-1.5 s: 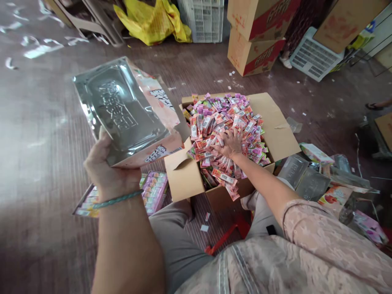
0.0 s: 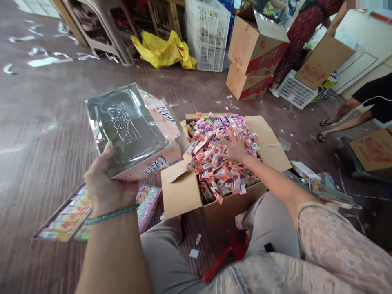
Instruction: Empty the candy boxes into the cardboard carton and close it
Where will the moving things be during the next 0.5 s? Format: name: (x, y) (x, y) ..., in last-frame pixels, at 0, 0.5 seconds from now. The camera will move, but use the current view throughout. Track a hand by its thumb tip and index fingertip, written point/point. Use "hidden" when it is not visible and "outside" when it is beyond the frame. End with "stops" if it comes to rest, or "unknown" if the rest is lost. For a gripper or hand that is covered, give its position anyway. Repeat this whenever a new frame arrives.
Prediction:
peach-pink candy box with clear tray: (134, 133) (115, 130)
left hand: (122, 146)/(121, 148) (103, 153)/(111, 145)
right hand: (216, 157)/(218, 139) (220, 165)/(223, 154)

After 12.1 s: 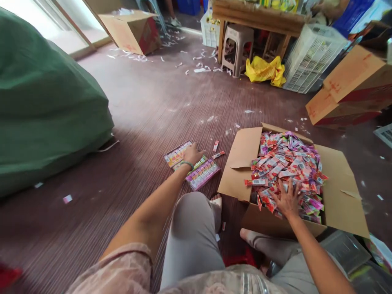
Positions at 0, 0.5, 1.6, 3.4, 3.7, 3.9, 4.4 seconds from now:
left hand: (203, 152)/(198, 146) (220, 159)/(215, 147) unknown
right hand: (272, 190)/(279, 180) (273, 199)/(279, 183) (265, 191)/(271, 181) (271, 182)/(274, 174) (276, 181)/(280, 176) (279, 181)/(283, 174) (284, 186)/(288, 180)

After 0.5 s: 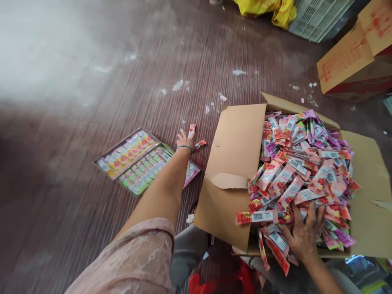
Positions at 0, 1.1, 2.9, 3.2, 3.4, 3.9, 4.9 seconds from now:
purple passion fruit candy box: (190, 171) (190, 171) (190, 171) (190, 171) (190, 171) (190, 171) (178, 196)
right hand: (279, 220)/(293, 205) (267, 208)/(275, 189) (277, 194)/(279, 179) (285, 194)/(288, 181) (287, 190)/(291, 177) (292, 194)/(296, 182) (288, 190)/(291, 179)

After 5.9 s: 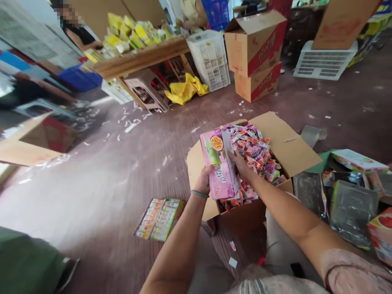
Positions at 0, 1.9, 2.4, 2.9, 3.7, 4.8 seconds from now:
purple passion fruit candy box: (219, 163) (235, 152) (245, 139) (232, 144) (230, 137) (240, 135)
left hand: (221, 166)/(224, 157) (219, 159)/(219, 152) (228, 149)/(222, 146) (223, 148)/(220, 154) (229, 147)/(225, 145) unknown

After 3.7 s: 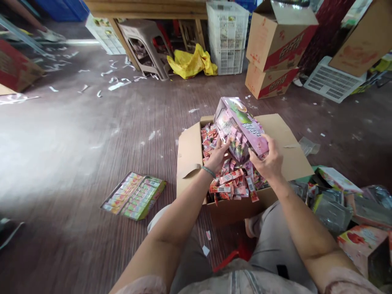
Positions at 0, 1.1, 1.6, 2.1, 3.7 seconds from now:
purple passion fruit candy box: (241, 129) (250, 130) (255, 125) (254, 122) hidden
right hand: (251, 150)/(260, 134) (273, 139)/(290, 117) (288, 134)/(291, 118) (286, 133)/(293, 116) (260, 135)/(258, 132)

